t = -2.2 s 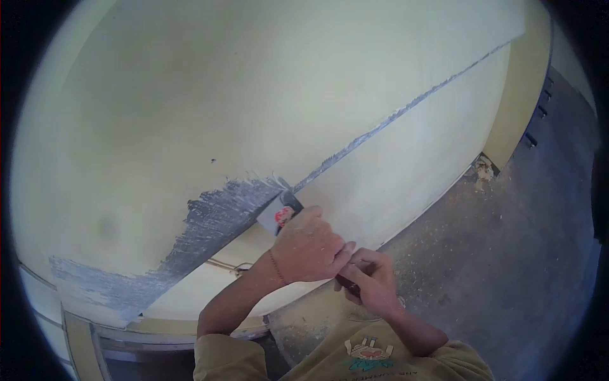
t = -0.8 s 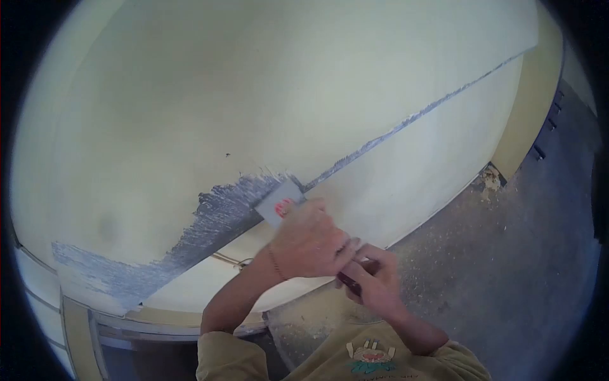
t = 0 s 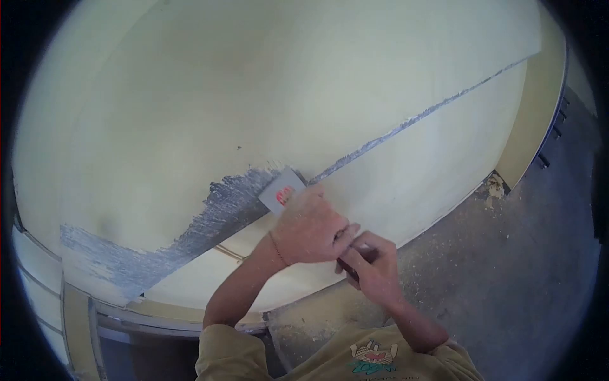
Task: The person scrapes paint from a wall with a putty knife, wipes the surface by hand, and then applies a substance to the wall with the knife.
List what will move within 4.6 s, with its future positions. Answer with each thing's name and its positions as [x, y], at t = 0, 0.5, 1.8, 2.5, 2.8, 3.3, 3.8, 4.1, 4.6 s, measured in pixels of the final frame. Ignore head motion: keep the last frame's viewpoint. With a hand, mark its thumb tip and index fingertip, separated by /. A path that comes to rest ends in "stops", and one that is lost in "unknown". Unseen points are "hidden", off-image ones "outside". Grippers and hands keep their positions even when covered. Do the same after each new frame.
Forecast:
putty knife with dark red handle: [310, 223] [307, 225] [300, 225] [295, 218] [376, 270] [428, 268] [351, 277] [338, 276] [330, 236]
left hand: [352, 228]/[327, 236] [341, 231]/[321, 237] [341, 229]/[318, 237] [340, 230]/[316, 234] [317, 243]/[305, 216] [405, 257]/[408, 247] [353, 274]/[358, 269] [345, 279]/[345, 269] [335, 265]/[336, 255]
right hand: [340, 249]/[344, 257] [334, 252]/[337, 257] [329, 252]/[334, 259] [327, 246]/[328, 250] [391, 285]/[387, 285] [421, 289]/[423, 278] [377, 285]/[382, 283] [345, 249]/[345, 251] [325, 197]/[324, 204]

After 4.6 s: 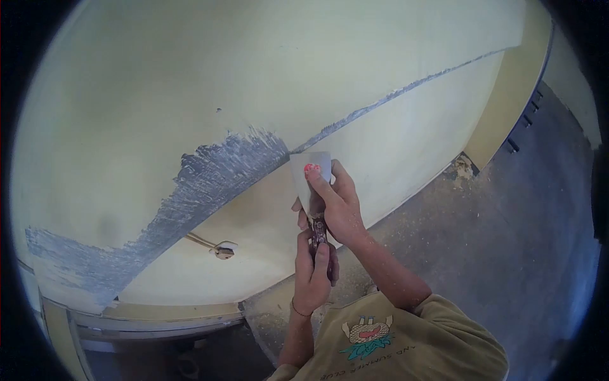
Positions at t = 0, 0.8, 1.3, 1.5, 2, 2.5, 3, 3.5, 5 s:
left hand: [324, 243]/[322, 233] [319, 235]/[314, 225] [319, 240]/[316, 230] [321, 237]/[315, 226] [323, 239]/[320, 231] [323, 235]/[318, 227] [327, 239]/[322, 229] [325, 233]/[314, 216] [327, 239]/[321, 225]
right hand: [312, 167]/[310, 175] [309, 154]/[303, 170] [307, 158]/[302, 173] [308, 153]/[302, 169] [311, 154]/[304, 170] [310, 152]/[302, 168] [312, 156]/[306, 172] [307, 149]/[301, 165] [305, 158]/[300, 175]

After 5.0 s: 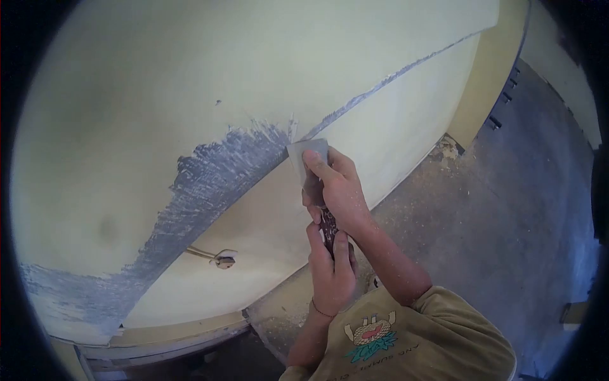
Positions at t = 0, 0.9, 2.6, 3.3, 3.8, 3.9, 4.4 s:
putty knife with dark red handle: [320, 202] [330, 194] [316, 287] [323, 248] [302, 208] stops
left hand: [340, 231]/[331, 218] [348, 222]/[327, 202] [323, 293]/[322, 291] [326, 274]/[321, 266] [302, 251]/[299, 232] [301, 252]/[296, 226] [305, 254]/[286, 214]
right hand: [310, 149]/[306, 168] [316, 140]/[310, 156] [416, 269]/[420, 265] [345, 223]/[335, 223] [310, 161]/[304, 170] [309, 160]/[302, 169] [312, 155]/[302, 170]

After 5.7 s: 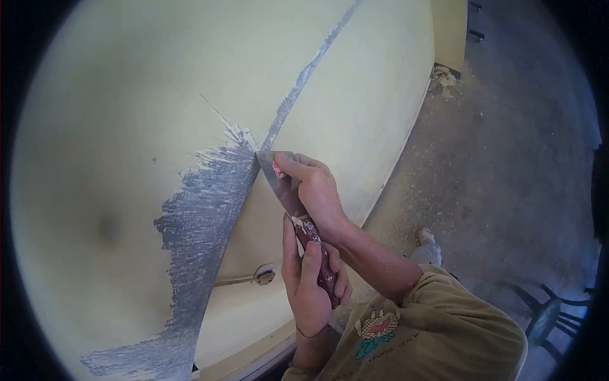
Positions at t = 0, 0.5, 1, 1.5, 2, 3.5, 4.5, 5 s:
putty knife with dark red handle: [298, 216] [293, 221] [295, 215] [296, 215] [311, 200] [294, 210] [297, 209] [301, 204]
left hand: [309, 244]/[289, 213] [301, 248]/[287, 219] [304, 241]/[288, 210] [306, 238]/[294, 210] [315, 221]/[302, 194] [299, 232]/[295, 202] [305, 225]/[299, 196] [310, 227]/[301, 198]
right hand: [281, 154]/[281, 174] [277, 152]/[274, 174] [281, 150]/[273, 171] [278, 149]/[272, 172] [282, 140]/[280, 161] [284, 141]/[282, 164] [287, 138]/[283, 164] [290, 137]/[288, 162]

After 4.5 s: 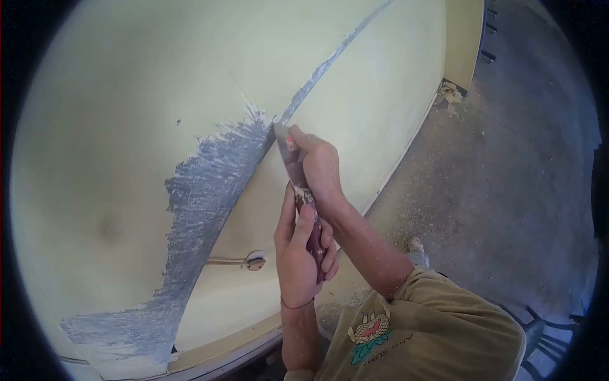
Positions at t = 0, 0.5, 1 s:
putty knife with dark red handle: [301, 188] [305, 184] [326, 154]
left hand: [307, 201]/[303, 177] [312, 203]/[304, 179] [336, 168]/[335, 152]
right hand: [298, 124]/[292, 146] [301, 123]/[297, 145] [323, 100]/[318, 125]

